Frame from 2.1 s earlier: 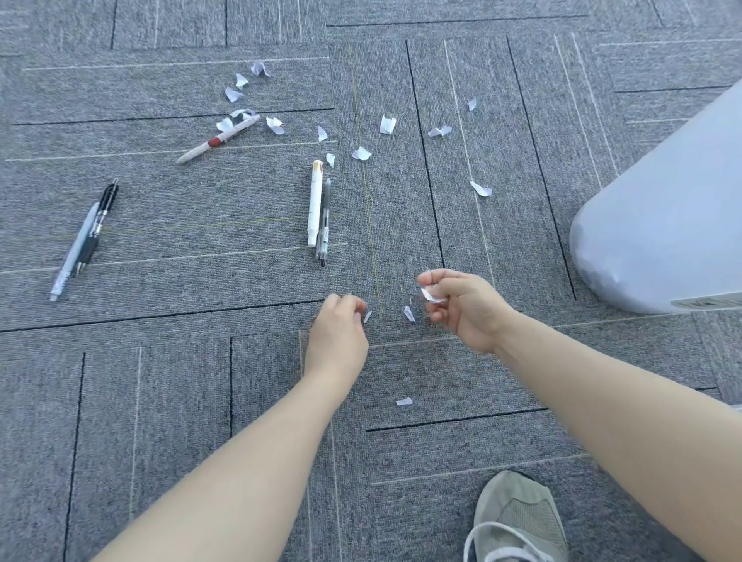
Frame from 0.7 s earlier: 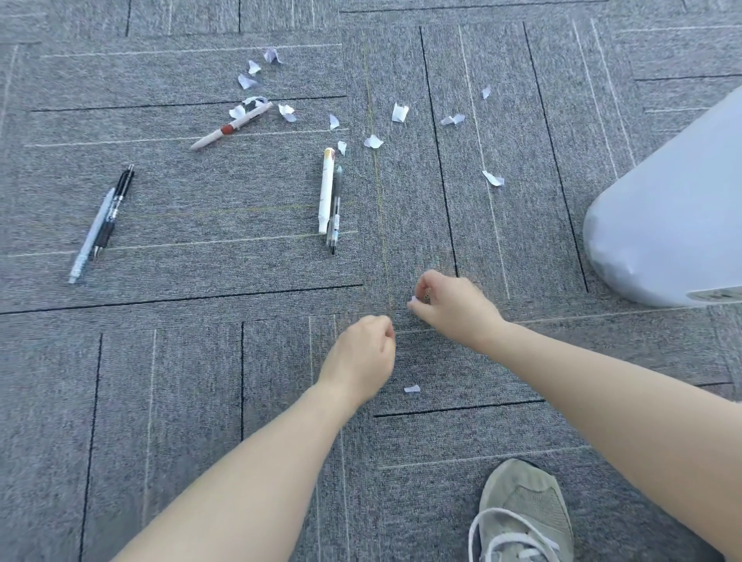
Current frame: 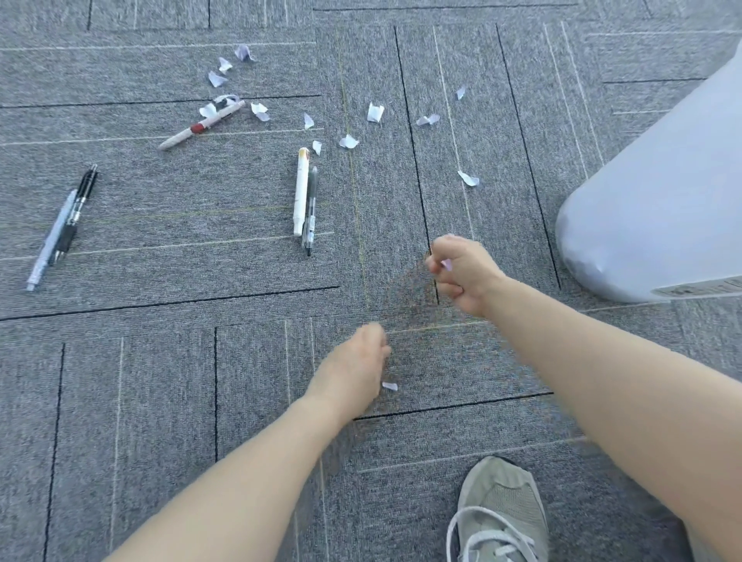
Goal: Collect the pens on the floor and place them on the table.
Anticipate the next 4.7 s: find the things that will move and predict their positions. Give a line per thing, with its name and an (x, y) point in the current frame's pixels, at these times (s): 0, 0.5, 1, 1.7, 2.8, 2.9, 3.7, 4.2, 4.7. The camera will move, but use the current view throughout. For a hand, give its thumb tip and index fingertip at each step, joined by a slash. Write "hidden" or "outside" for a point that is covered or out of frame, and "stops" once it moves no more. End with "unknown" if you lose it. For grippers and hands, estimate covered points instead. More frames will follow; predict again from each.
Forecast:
white paper scrap: (468, 178) (468, 178) (468, 178) (471, 156) hidden hidden hidden hidden hidden
left hand: (386, 342)/(380, 351) (404, 389)/(395, 368) (395, 314)/(388, 326) (337, 150)/(349, 164) (326, 142)/(307, 126) (324, 140)/(309, 132) (311, 107)/(305, 109) (295, 109)/(290, 112) (227, 113)/(240, 109)
right hand: (434, 264)/(440, 256) (458, 213)/(449, 212) (466, 206)/(462, 201) (470, 149)/(464, 156) (374, 119)/(376, 121) (350, 129)/(353, 127) (373, 109)/(378, 108) (445, 106)/(447, 95) (455, 89)/(461, 98)

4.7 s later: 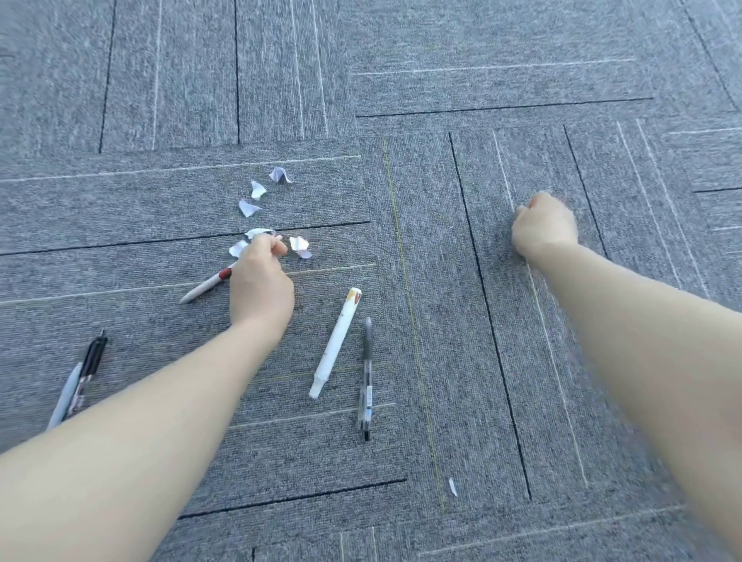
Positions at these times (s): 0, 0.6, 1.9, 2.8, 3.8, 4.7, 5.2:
left hand: (263, 258)/(277, 248) (219, 237)/(243, 248) (212, 222)/(211, 231) (243, 196)/(250, 194) (469, 474)/(461, 437) unknown
right hand: (526, 208)/(530, 216) (302, 241)/(301, 224) (285, 199)/(286, 210) (284, 176)/(287, 186) (500, 449)/(526, 453) unknown

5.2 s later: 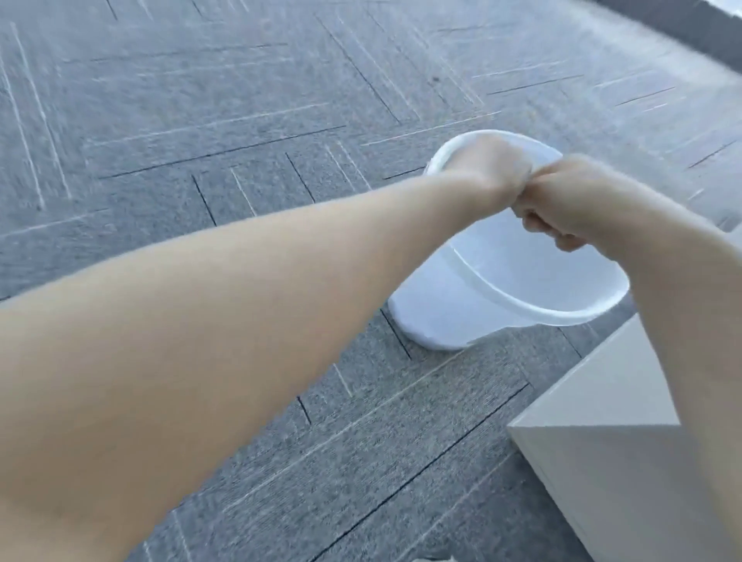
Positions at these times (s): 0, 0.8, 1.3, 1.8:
left hand: (500, 172)/(511, 188) (345, 120)/(350, 161) outside outside
right hand: (525, 214)/(535, 211) (359, 119)/(376, 153) (104, 365)/(144, 370) (97, 339)/(119, 338)

